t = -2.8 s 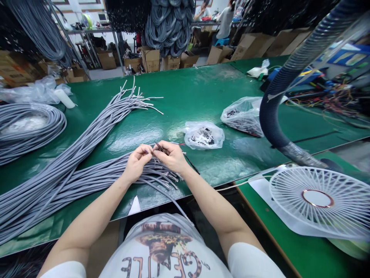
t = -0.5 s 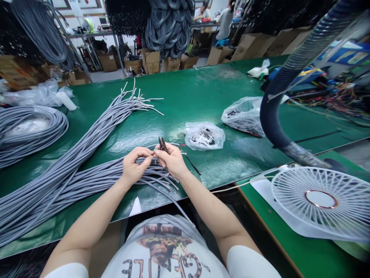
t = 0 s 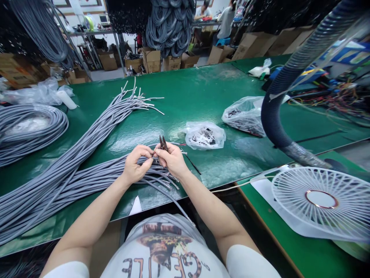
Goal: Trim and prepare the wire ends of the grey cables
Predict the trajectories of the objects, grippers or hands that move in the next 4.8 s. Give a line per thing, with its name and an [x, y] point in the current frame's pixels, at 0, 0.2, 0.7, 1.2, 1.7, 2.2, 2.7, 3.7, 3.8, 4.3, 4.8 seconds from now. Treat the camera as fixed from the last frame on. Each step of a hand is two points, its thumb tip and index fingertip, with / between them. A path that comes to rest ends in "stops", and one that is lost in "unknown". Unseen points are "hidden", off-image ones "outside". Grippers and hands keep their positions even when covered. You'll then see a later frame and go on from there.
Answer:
small black wire cutters: [164, 145] [163, 146] [162, 145] [164, 144] [164, 146] [165, 145] [162, 144] [164, 153] [164, 153] [163, 155] [162, 157]
left hand: [151, 159]/[150, 160] [151, 159]/[150, 161] [151, 158]/[152, 157] [148, 157]/[150, 158] [155, 159]/[150, 159] [157, 161]/[158, 146] [151, 154]/[161, 148] [156, 154]/[158, 149] [156, 154]/[158, 149] [157, 157]/[161, 150] [156, 151]/[159, 151]
right hand: [155, 149]/[156, 149] [155, 150]/[156, 150] [154, 150]/[155, 151] [154, 149]/[155, 149] [155, 150]/[156, 151] [157, 150]/[158, 150] [155, 152]/[158, 150] [162, 155]/[158, 149] [161, 156]/[157, 149] [160, 157]/[156, 153] [157, 158]/[154, 157]

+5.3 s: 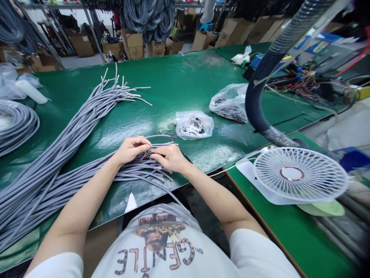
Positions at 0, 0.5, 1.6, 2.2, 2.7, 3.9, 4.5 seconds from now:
small black wire cutters: [156, 154] [156, 153] [167, 146] [158, 142] [200, 141] [202, 148] [202, 148]
grey cable with exposed wires: [146, 149] [144, 146] [150, 150] [144, 143] [121, 122] [138, 138] [155, 136]
left hand: [151, 146]/[150, 148] [149, 143]/[148, 144] [152, 153]/[155, 151] [149, 145]/[150, 145] [128, 122]/[130, 121] [138, 146]/[136, 146] [156, 141]/[156, 142]
right hand: [152, 155]/[150, 157] [151, 154]/[146, 154] [156, 147]/[165, 155] [149, 143]/[149, 139] [191, 139]/[193, 145] [184, 150]/[180, 149] [188, 152]/[182, 153]

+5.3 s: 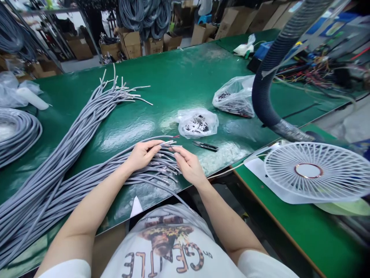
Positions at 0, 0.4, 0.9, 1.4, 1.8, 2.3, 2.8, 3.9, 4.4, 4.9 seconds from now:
left hand: [160, 147]/[165, 143] [161, 148]/[166, 143] [161, 148]/[165, 145] [158, 143]/[162, 143] [160, 145]/[164, 144] [156, 139]/[156, 143] [157, 138]/[154, 147] [159, 147]/[159, 147] [160, 148]/[160, 147] [161, 149]/[159, 148]
right hand: [175, 154]/[168, 150] [174, 154]/[168, 151] [168, 158]/[160, 158] [172, 152]/[164, 148] [171, 150]/[163, 148] [168, 153]/[160, 148] [168, 149]/[161, 144] [177, 153]/[171, 154] [176, 153]/[171, 155] [177, 154]/[172, 157]

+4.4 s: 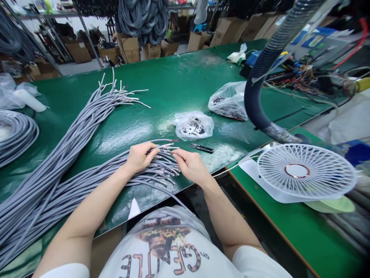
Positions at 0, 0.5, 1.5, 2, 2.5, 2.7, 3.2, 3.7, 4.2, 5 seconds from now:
grey cable with exposed wires: [158, 149] [158, 149] [156, 144] [151, 139] [151, 139] [152, 140] [155, 143] [159, 148] stops
left hand: [158, 150]/[158, 149] [159, 151]/[157, 150] [155, 145]/[156, 149] [152, 138]/[148, 151] [153, 138]/[149, 151] [153, 139]/[149, 151] [155, 142]/[154, 150] [159, 150]/[161, 149] stops
right hand: [174, 155]/[169, 156] [174, 155]/[169, 158] [165, 162]/[157, 164] [165, 147]/[158, 144] [164, 147]/[157, 144] [164, 146]/[157, 144] [154, 164]/[147, 165] [177, 159]/[171, 156] [175, 155]/[171, 154] [172, 154]/[170, 155]

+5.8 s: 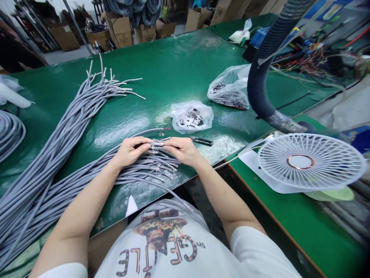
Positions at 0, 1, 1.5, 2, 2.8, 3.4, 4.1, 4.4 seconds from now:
grey cable with exposed wires: [151, 144] [152, 144] [153, 144] [152, 147] [150, 145] [150, 145] [146, 147] [144, 147]
left hand: [151, 146]/[154, 144] [151, 146]/[155, 143] [152, 147]/[156, 144] [152, 147]/[155, 147] [150, 146]/[160, 139] [151, 145]/[159, 138] [149, 148]/[148, 125] [147, 149]/[149, 126]
right hand: [164, 147]/[160, 148] [167, 149]/[164, 149] [165, 148]/[164, 151] [164, 150]/[170, 152] [160, 154]/[166, 157] [159, 146]/[158, 148] [151, 152]/[148, 140] [147, 150]/[158, 153]

